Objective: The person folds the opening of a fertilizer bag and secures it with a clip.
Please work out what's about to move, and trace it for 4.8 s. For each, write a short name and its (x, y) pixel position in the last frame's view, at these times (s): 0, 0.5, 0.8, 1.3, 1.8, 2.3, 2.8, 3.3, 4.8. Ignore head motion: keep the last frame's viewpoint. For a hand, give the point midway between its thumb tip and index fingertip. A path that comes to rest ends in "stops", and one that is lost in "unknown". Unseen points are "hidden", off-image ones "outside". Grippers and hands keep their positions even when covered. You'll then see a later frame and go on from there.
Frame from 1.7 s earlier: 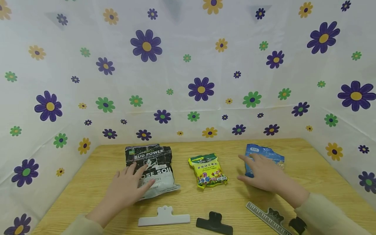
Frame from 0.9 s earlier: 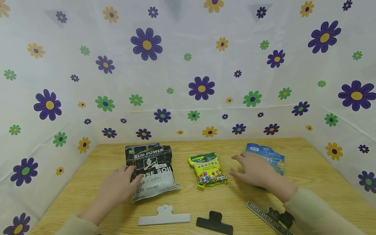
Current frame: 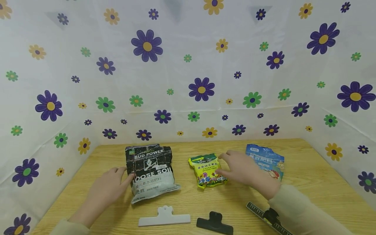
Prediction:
left hand: (127, 167) (125, 167) (122, 165) (117, 166) (116, 166) (117, 166) (119, 166) (121, 168) (129, 174)
right hand: (210, 162) (203, 164) (199, 162) (193, 158) (185, 157) (177, 154) (173, 154) (171, 157) (166, 167)

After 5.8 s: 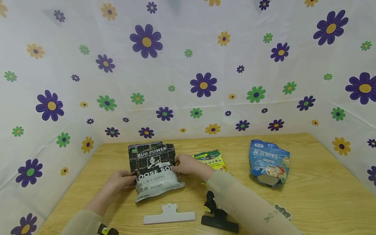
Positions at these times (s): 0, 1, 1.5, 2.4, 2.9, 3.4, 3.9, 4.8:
black and grey Bud Power fertilizer bag: (154, 170) (153, 168) (153, 165) stops
left hand: (133, 173) (134, 171) (134, 168) (134, 164) (132, 162) stops
right hand: (168, 163) (168, 162) (168, 158) (169, 156) (170, 157) stops

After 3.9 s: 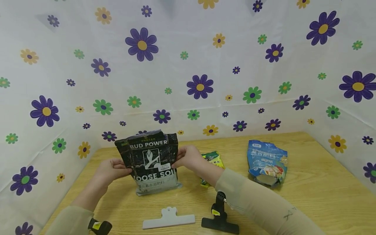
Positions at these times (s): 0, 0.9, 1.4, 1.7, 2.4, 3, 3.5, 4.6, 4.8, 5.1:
left hand: (130, 164) (129, 167) (127, 164) (125, 163) (123, 161) (123, 160) (121, 157) (123, 150) stops
right hand: (168, 161) (168, 162) (169, 156) (170, 154) (169, 153) (168, 149) (168, 147) stops

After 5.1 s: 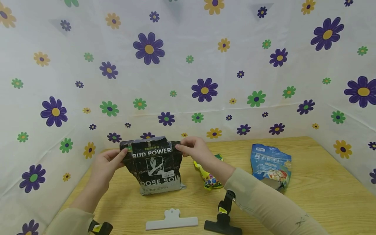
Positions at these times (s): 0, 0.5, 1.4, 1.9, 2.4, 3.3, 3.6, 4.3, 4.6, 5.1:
left hand: (128, 149) (129, 150) (128, 146) (129, 147) (132, 150) (133, 156) stops

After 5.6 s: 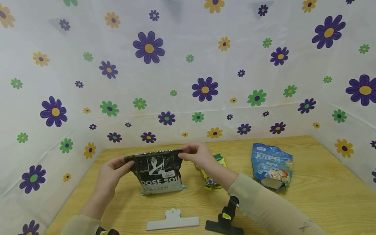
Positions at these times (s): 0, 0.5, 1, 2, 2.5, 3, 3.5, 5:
right hand: (173, 151) (176, 152) (177, 152) (179, 158) (179, 162) (178, 168) (176, 174) (171, 190)

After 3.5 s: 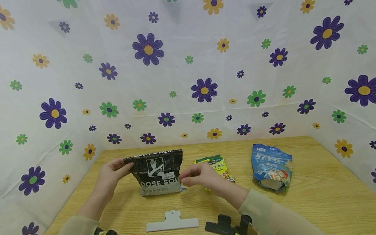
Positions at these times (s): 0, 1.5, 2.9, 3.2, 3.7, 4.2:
right hand: (175, 175) (171, 191) (171, 203) (171, 203) (171, 206) (171, 207)

